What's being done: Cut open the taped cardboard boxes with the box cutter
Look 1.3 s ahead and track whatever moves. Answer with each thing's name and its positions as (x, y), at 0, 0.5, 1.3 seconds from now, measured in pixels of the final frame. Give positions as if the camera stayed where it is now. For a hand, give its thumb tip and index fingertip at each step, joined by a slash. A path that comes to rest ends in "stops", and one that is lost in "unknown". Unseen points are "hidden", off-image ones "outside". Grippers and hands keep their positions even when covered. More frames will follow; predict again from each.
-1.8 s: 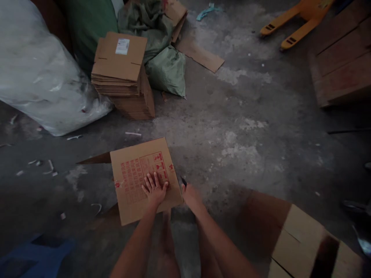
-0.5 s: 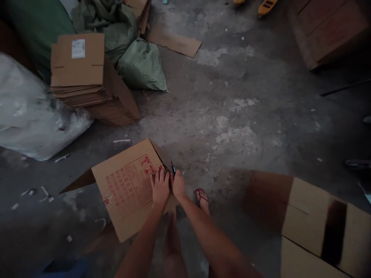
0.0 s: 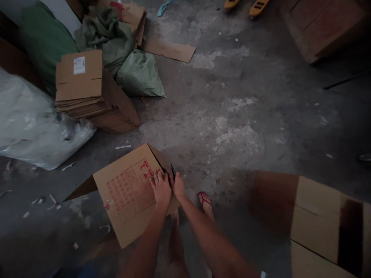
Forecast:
black box cutter: (173, 172) (162, 227) hidden
cardboard box with red print and tape: (133, 193) (118, 204) hidden
left hand: (169, 179)/(166, 174) (146, 188)/(145, 186) unknown

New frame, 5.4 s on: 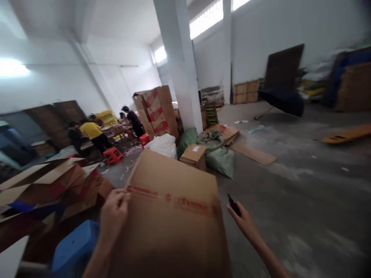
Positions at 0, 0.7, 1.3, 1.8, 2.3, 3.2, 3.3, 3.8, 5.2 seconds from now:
black box cutter: (234, 205) (195, 178) (209, 149) hidden hidden (208, 162) (208, 161) (220, 167) hidden
cardboard box with red print and tape: (169, 220) (162, 195) (182, 182) (184, 186) (182, 190) (185, 192) (185, 194) (185, 195) (187, 213)
left hand: (130, 195)/(131, 199) (173, 210)/(174, 215) (134, 191)/(139, 198) (159, 195)/(155, 201) (179, 217)/(168, 208) (187, 219)/(179, 218) (185, 216)/(178, 214) (172, 210)/(169, 213) (179, 213)/(178, 213)
right hand: (230, 208)/(231, 209) (188, 184)/(192, 179) (206, 151)/(207, 154) unknown

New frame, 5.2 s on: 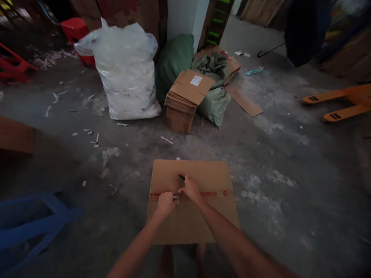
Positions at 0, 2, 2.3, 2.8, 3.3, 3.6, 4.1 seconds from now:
black box cutter: hidden (212, 187) (216, 189) (209, 181) (235, 192) outside outside
cardboard box with red print and tape: (192, 201) (205, 226) (207, 230) (203, 228) (202, 238) (203, 241) outside
left hand: (178, 201)/(173, 199) (217, 243)/(216, 246) (218, 247)/(219, 248) (213, 246)/(214, 246) (210, 258)/(211, 258) (212, 261)/(211, 263) outside

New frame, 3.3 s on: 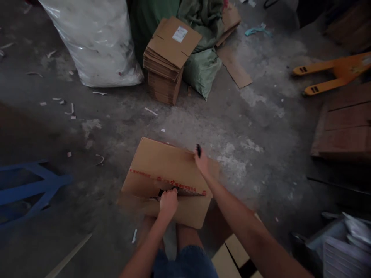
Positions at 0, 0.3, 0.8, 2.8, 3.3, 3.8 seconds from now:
black box cutter: (199, 151) (214, 209) (227, 200) hidden hidden hidden
cardboard box with red print and tape: (168, 183) (169, 185) (169, 204) hidden hidden hidden
left hand: (173, 194)/(175, 195) (173, 195)/(174, 197) (168, 211)/(169, 207) unknown
right hand: (196, 151)/(196, 149) (213, 204)/(212, 203) (227, 200)/(222, 193) unknown

